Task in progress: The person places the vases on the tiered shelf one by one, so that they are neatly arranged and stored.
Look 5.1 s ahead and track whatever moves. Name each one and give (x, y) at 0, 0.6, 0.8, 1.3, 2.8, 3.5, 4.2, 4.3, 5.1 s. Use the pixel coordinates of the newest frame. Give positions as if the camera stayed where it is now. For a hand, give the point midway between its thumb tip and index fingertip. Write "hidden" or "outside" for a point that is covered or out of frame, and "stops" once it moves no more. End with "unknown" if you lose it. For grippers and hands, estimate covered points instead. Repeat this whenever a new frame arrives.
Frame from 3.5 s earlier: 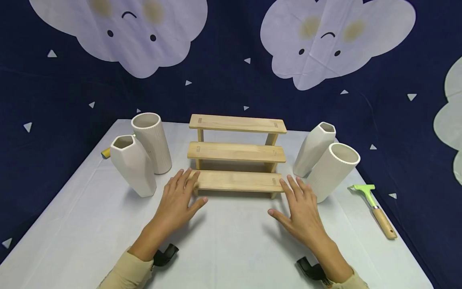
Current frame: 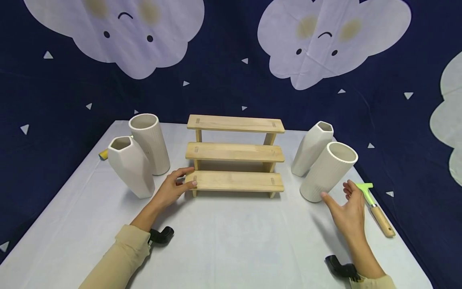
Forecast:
white cylindrical vase: (328, 172) (328, 172) (328, 172) (329, 171) (328, 172) (323, 166) (310, 159) (308, 158) (286, 154)
right hand: (338, 187) (333, 183) (330, 182) (327, 181) (323, 180) (316, 176) (303, 168) (301, 167) (280, 164)

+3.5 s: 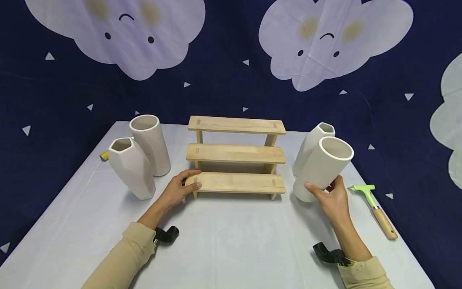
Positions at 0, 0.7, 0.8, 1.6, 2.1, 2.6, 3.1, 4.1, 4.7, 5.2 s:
white cylindrical vase: (324, 168) (312, 160) (309, 159) (287, 156) (277, 155) (270, 157) (265, 157) stops
right hand: (317, 178) (304, 170) (302, 169) (281, 165) (273, 166) (266, 168) (262, 167) (260, 167) (270, 167) (278, 172)

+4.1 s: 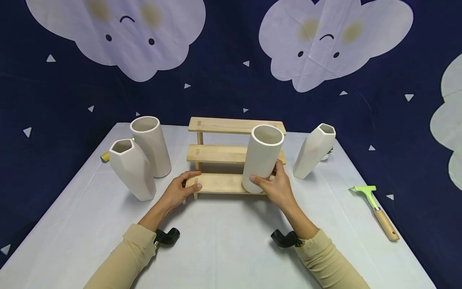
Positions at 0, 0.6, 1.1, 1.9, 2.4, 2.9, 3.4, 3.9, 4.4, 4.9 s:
left hand: (201, 179) (201, 179) (201, 179) (201, 179) (201, 179) (201, 179) (201, 179) (201, 179) (193, 181) (183, 186)
right hand: (261, 168) (271, 168) (279, 173) (280, 179) (276, 180) stops

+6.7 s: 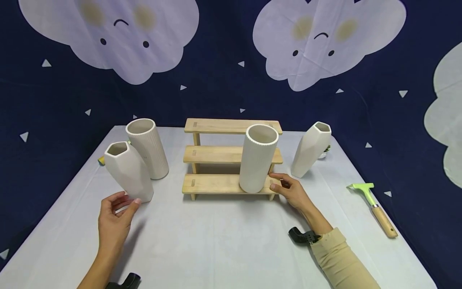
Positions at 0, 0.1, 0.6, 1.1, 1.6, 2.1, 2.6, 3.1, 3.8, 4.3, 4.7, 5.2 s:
white faceted vase: (129, 172) (129, 172) (129, 172) (129, 172) (129, 172) (129, 172) (129, 172) (127, 172) (141, 168) (166, 163) (183, 158) (196, 156)
left hand: (131, 197) (129, 195) (126, 186) (130, 179) (133, 176) (135, 176) (134, 175) (133, 176) (148, 173) (171, 168) (186, 164) (199, 162)

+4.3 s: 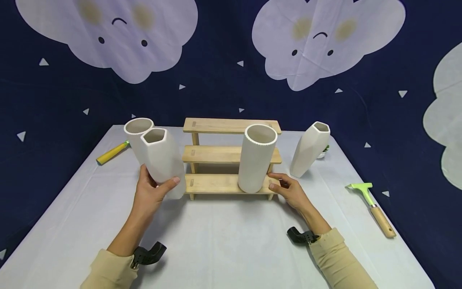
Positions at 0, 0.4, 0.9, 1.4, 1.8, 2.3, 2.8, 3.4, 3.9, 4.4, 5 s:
white faceted vase: (164, 163) (181, 158) (195, 156) (204, 154) (207, 154) stops
left hand: (169, 168) (185, 164) (197, 161) (205, 159) (209, 160) (212, 159) (212, 158) (210, 159) (200, 163) (184, 165) (164, 166)

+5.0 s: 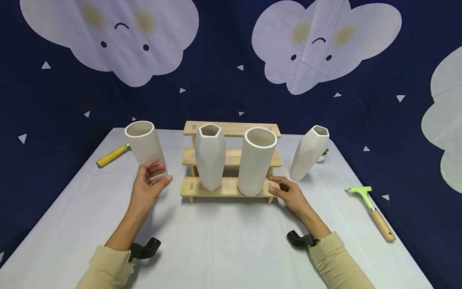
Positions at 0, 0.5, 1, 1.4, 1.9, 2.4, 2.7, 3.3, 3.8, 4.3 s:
left hand: (164, 168) (151, 166) (140, 160) (137, 157) (143, 154) (147, 152) (148, 152) (148, 150) (148, 150) (144, 149)

